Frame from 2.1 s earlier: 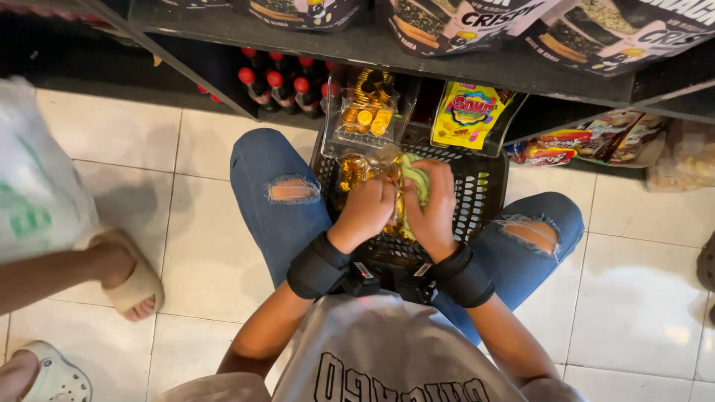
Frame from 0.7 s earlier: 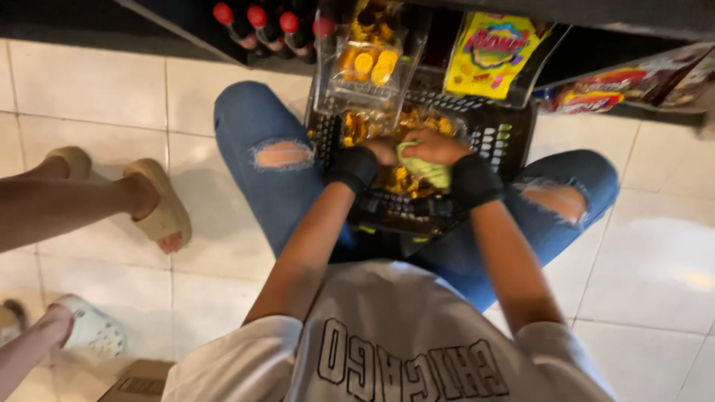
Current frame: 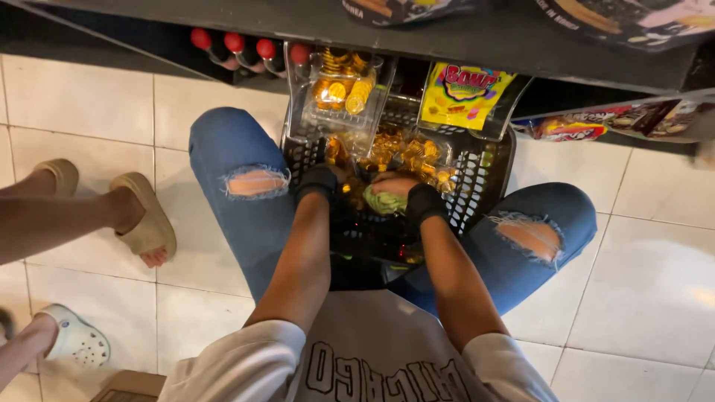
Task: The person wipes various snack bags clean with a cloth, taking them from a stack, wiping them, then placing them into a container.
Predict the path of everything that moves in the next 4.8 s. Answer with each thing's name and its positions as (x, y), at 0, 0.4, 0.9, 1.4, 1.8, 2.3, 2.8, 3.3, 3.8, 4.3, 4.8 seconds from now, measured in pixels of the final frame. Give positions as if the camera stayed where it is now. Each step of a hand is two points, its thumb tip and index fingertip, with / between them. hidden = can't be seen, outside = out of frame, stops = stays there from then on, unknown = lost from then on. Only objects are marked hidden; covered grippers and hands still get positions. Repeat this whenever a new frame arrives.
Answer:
green cloth: (384, 200) (392, 199) (461, 208) (394, 195) (392, 191) (409, 177) (413, 185) (417, 181) (447, 170) (444, 174) (440, 177)
clear bag of gold coins: hidden (378, 189) (415, 193) (423, 181) (417, 180) (399, 189) (401, 177) (397, 188) (401, 195) (404, 193) (401, 187)
left hand: (367, 177)/(364, 169) (373, 188)/(373, 175) (397, 204)/(400, 181) (404, 198)/(416, 157) (399, 204)/(406, 147) (399, 203)/(406, 152) (391, 200)/(403, 145) (394, 194)/(410, 150) (381, 172)/(404, 166) (389, 182)/(388, 176) (390, 179)/(389, 171)
right hand: (375, 188)/(372, 184) (380, 193)/(377, 179) (449, 213)/(444, 176) (394, 217)/(392, 196) (392, 215)/(389, 197) (404, 203)/(404, 180) (409, 210)/(407, 189) (412, 208)/(412, 186) (441, 193)/(441, 169) (438, 195)/(440, 173) (434, 198)/(434, 175)

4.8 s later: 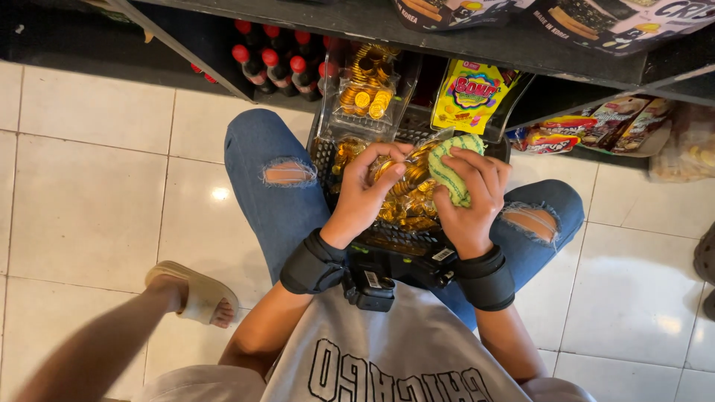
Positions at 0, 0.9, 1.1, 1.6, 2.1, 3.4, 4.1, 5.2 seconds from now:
green cloth: (451, 163) (416, 172) (447, 157) (427, 194) (425, 180) (389, 109) (419, 188) (440, 201)
clear bag of gold coins: (413, 174) (422, 155) (406, 176) (404, 195) (436, 157) (382, 89) (369, 81) (361, 69)
left hand: (403, 167)/(401, 160) (395, 153)/(418, 140) (387, 152)/(407, 151) (390, 147)/(410, 159) (391, 160)/(430, 132) (362, 118)/(368, 105) (359, 90)/(343, 73) (410, 196)/(414, 169)
right hand: (444, 185)/(446, 160) (406, 196)/(411, 171) (435, 183)/(442, 155) (423, 199)/(430, 175) (407, 202)/(425, 179) (384, 122)/(391, 96) (406, 174)/(407, 163) (425, 189)/(424, 174)

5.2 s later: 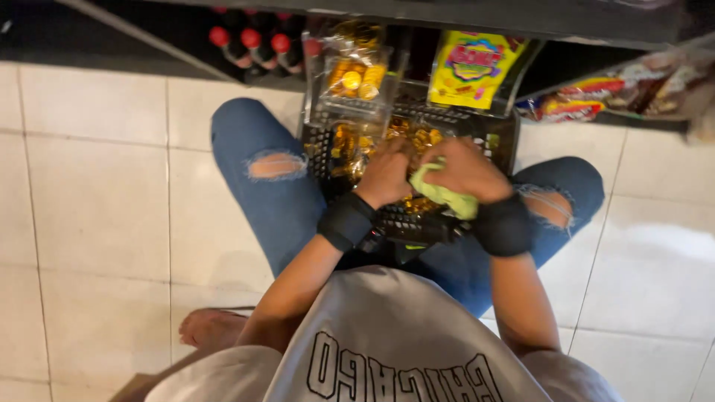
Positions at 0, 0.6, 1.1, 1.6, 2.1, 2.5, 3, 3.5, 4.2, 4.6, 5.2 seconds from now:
green cloth: (444, 190) (441, 179) (432, 176) (419, 190) (433, 161) (447, 167) (443, 179) (409, 181) (398, 154) (385, 83) (422, 120)
clear bag of gold coins: (413, 162) (441, 156) (432, 133) (419, 136) (412, 148) (405, 161) (400, 140) (419, 141) (377, 125) (358, 69) (375, 63)
left hand: (412, 186)/(415, 158) (442, 200)/(437, 131) (427, 196)/(415, 131) (407, 190)/(392, 127) (418, 194)/(390, 134) (391, 191)/(392, 136) (380, 175)/(376, 131) (396, 156)/(414, 135) (370, 120)/(385, 99) (377, 73)/(391, 71) (391, 89)/(388, 86)
right hand: (427, 178)/(426, 162) (414, 205)/(434, 168) (417, 191)/(426, 169) (410, 206)/(413, 181) (419, 179)/(427, 158) (435, 180)/(446, 156) (440, 186)/(450, 164) (398, 192)/(408, 177) (391, 136)/(404, 110) (386, 87)/(374, 48) (410, 107)/(405, 77)

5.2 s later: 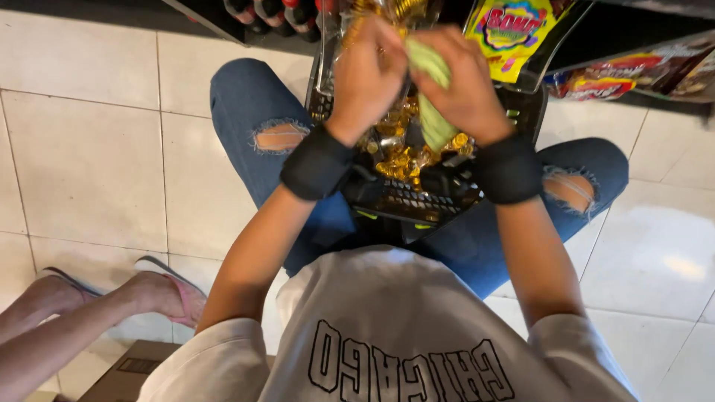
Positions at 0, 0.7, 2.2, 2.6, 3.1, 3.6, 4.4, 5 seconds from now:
green cloth: (430, 89) (429, 170) (537, 176) (456, 142) (440, 136) (441, 139) (485, 156) (452, 180)
clear bag of gold coins: hidden (418, 149) (449, 146) (441, 114) (426, 134) (431, 125) (438, 128) (435, 132)
left hand: (398, 53)/(395, 49) (434, 139)/(423, 137) (447, 151)/(443, 107) (426, 160)/(422, 90) (422, 166)/(422, 96) (416, 161)/(418, 92) (417, 152)/(422, 100) (422, 155)/(440, 110)
right hand: (418, 74)/(415, 38) (426, 152)/(420, 161) (542, 157)/(552, 127) (440, 163)/(455, 134) (426, 157)/(439, 129) (417, 160)/(440, 135) (496, 128)/(504, 105) (460, 163)/(470, 139)

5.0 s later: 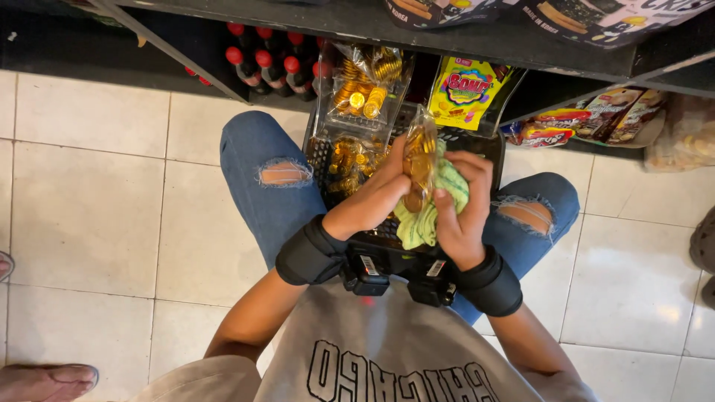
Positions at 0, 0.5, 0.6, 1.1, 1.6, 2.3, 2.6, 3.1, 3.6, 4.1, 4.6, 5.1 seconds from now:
green cloth: (436, 201) (426, 182) (420, 170) (373, 68) (365, 68) (424, 167) (409, 169) (413, 177) (405, 184) (462, 183) (481, 177) (422, 166)
clear bag of gold coins: (420, 160) (404, 138) (394, 135) (354, 68) (344, 60) (380, 81) stops
clear bag of gold coins: hidden hidden hidden hidden hidden hidden hidden (410, 165) (395, 171) (424, 177) (440, 175) (403, 138)
left hand: (408, 180)/(424, 142) (394, 153)/(393, 127) (384, 150)/(374, 122) (356, 88)/(342, 68) (359, 90)/(349, 59) (413, 172)/(407, 170) (400, 170)/(396, 168) (412, 181)/(426, 173) (387, 195)/(392, 186) (436, 191)/(430, 171) (452, 200)/(453, 159) (398, 167)/(399, 109)
right hand: (442, 187)/(450, 165) (429, 165)/(431, 135) (405, 154)/(422, 127) (368, 81)/(384, 51) (365, 76)/(365, 42) (415, 154)/(423, 139) (411, 158)/(438, 139) (414, 169)/(439, 160) (408, 177)/(420, 170) (458, 168)/(465, 146) (465, 189)/(494, 159) (406, 182)/(423, 154)

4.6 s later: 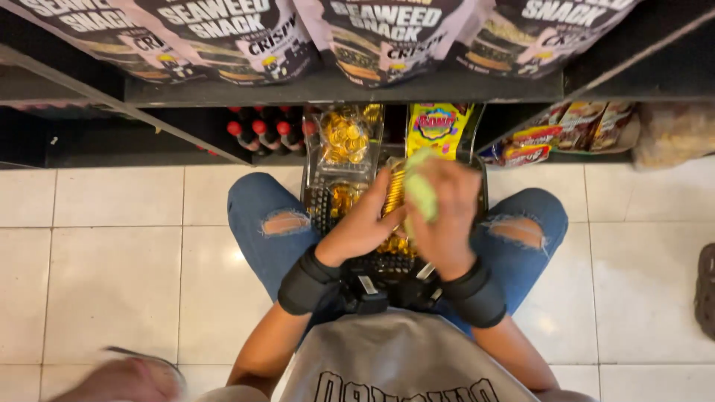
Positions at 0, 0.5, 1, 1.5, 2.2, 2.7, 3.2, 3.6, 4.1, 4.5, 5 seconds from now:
green cloth: (420, 185) (365, 188) (375, 187) (428, 169) (390, 184) (399, 185) (412, 167) (393, 195) (380, 182) (363, 188) (338, 126)
clear bag of gold coins: (397, 190) (356, 165) (363, 166) (385, 183) (370, 174) (373, 169) (383, 181) (357, 168) (363, 181) (347, 171) (325, 114)
left hand: (411, 210)/(406, 173) (358, 191)/(347, 142) (361, 190)/(343, 140) (370, 173)/(378, 156) (350, 169)/(388, 172) (359, 168)/(360, 143) (378, 179)/(382, 146) (370, 180)/(348, 136) (370, 203)/(368, 165) (347, 189)/(344, 166) (331, 139)/(331, 118)
right hand: (412, 199)/(424, 168) (359, 204)/(360, 178) (369, 204)/(373, 177) (425, 167)/(437, 145) (373, 205)/(396, 177) (387, 194)/(412, 169) (406, 172)/(424, 149) (389, 203)/(399, 176) (375, 204)/(375, 177) (358, 209)/(353, 173) (345, 147)/(326, 113)

